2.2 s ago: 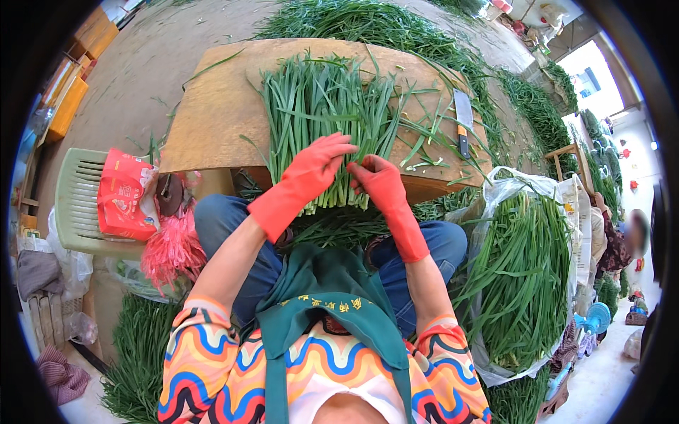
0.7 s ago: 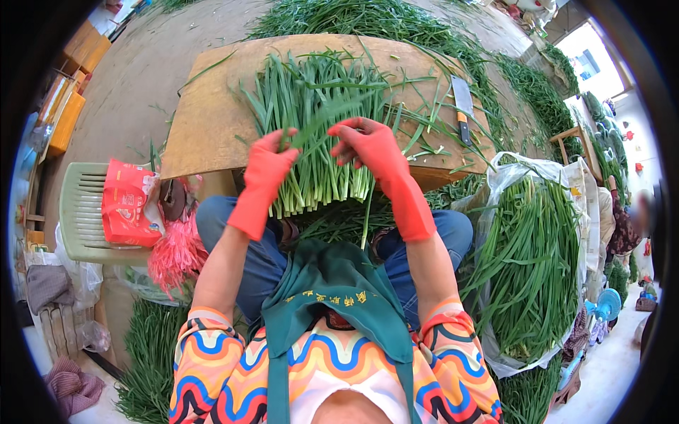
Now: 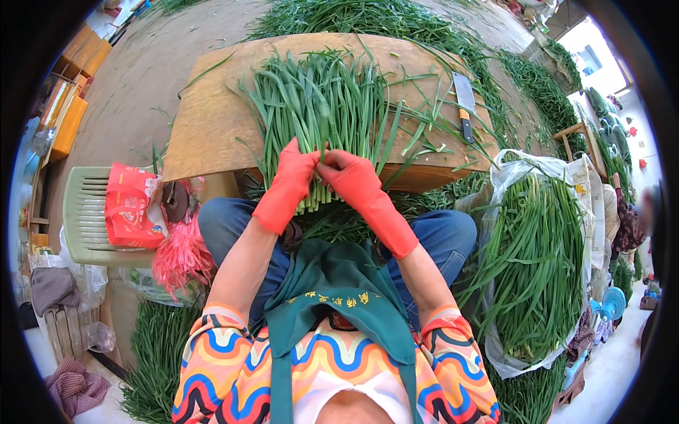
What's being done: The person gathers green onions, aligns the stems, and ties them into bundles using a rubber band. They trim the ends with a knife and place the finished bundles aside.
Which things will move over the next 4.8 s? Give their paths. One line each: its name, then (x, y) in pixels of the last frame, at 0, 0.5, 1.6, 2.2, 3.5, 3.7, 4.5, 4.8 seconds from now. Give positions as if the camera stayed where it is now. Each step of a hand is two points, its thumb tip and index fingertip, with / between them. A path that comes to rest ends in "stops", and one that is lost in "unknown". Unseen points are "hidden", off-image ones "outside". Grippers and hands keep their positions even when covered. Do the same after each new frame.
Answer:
few loose green onion stalks: hidden hidden hidden hidden (416, 218) (415, 219) (296, 129) (315, 142)
left hand: (321, 149)/(316, 135) (307, 144)/(309, 134) (255, 223)/(241, 198) (318, 259)/(321, 248) (356, 223)/(367, 227) (358, 227)/(368, 234) (300, 237)/(311, 245) (254, 198)/(245, 185)
right hand: (319, 166)/(322, 166) (345, 130)/(343, 141) (355, 221)/(352, 230) (365, 214)/(361, 219) (383, 213)/(381, 204) (384, 217)/(383, 219) (308, 154)/(332, 153) (330, 184)/(342, 190)

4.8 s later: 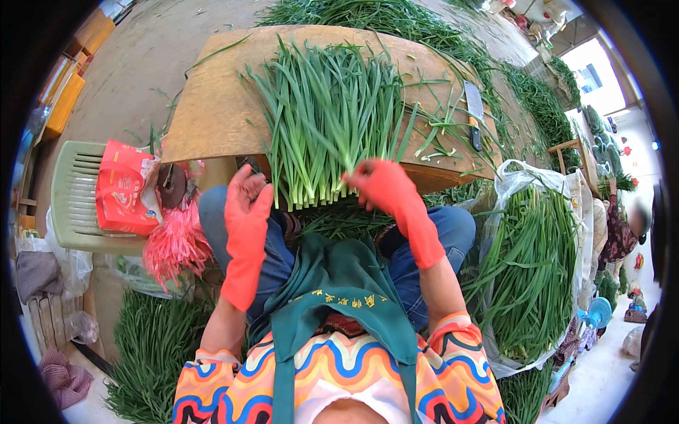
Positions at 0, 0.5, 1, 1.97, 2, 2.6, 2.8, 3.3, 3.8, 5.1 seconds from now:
bunch of trimmed green onions: (331, 119) (326, 112) (331, 115) (331, 120) (330, 120) (331, 119) (328, 101) (320, 105) stops
left hand: (267, 185)/(256, 171) (320, 144)/(320, 145) (296, 153)/(311, 160) (302, 163)/(305, 159) (302, 162)/(306, 159) (298, 150)/(253, 133) (337, 129)/(297, 108) (320, 146)/(281, 102) (291, 132)/(257, 104) (323, 147)/(282, 101)
right hand: (347, 177)/(357, 184) (333, 147)/(358, 129) (316, 172)/(312, 168) (333, 204)/(328, 198) (332, 205)/(330, 202) (406, 143)/(424, 143) (338, 141)/(344, 139) (340, 148)/(335, 149) (344, 121)/(339, 122) (339, 128)/(346, 124)

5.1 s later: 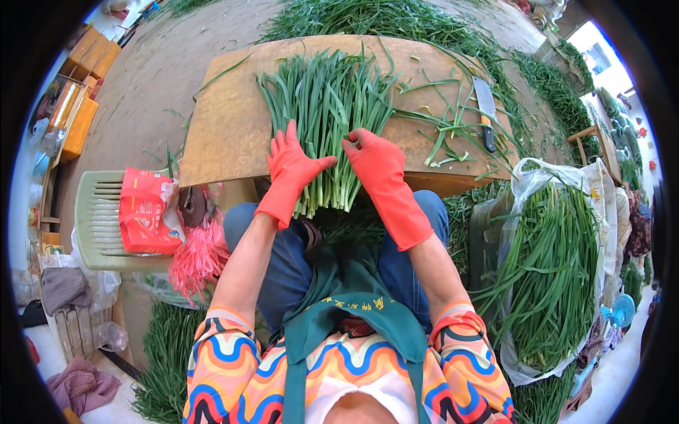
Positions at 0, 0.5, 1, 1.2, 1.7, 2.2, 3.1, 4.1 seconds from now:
bunch of trimmed green onions: (324, 125) (321, 130) (324, 124) (319, 127) (319, 125) (310, 115) (325, 108) (299, 105)
left hand: (333, 163)/(288, 120) (317, 163)/(285, 126) (303, 160)/(281, 122) (299, 160)/(278, 126) (308, 156)/(268, 138) (313, 140)/(279, 115) (342, 173)/(333, 125) (453, 243)/(474, 212)
right hand: (345, 145)/(353, 139) (360, 120)/(354, 111) (309, 188)/(311, 177) (317, 170)/(315, 170) (354, 155)/(360, 155) (341, 147)/(344, 139) (400, 104)/(406, 94) (575, 264)/(589, 264)

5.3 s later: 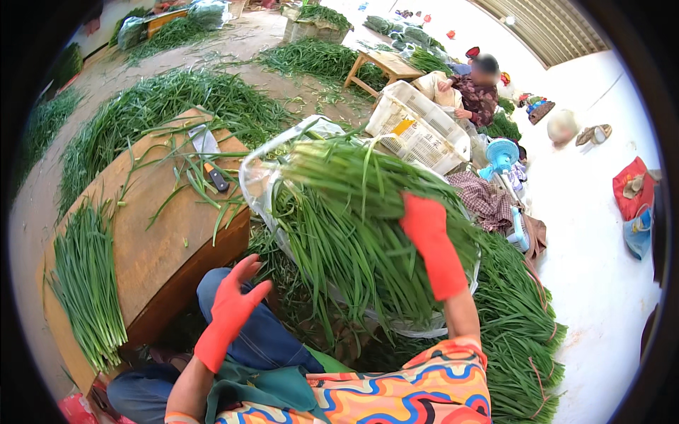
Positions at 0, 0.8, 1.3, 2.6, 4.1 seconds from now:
large bunch of untrimmed green onions: (371, 182) (340, 224) (332, 236) (144, 205) (150, 230)
left hand: (272, 285)/(261, 257) (306, 223)/(322, 222) (302, 243)/(315, 235) (133, 253)/(137, 227) (132, 279)/(120, 273)
right hand: (400, 211)/(404, 200) (318, 184)/(335, 180) (320, 191)/(338, 194) (181, 248)/(152, 227) (290, 173)/(289, 168)

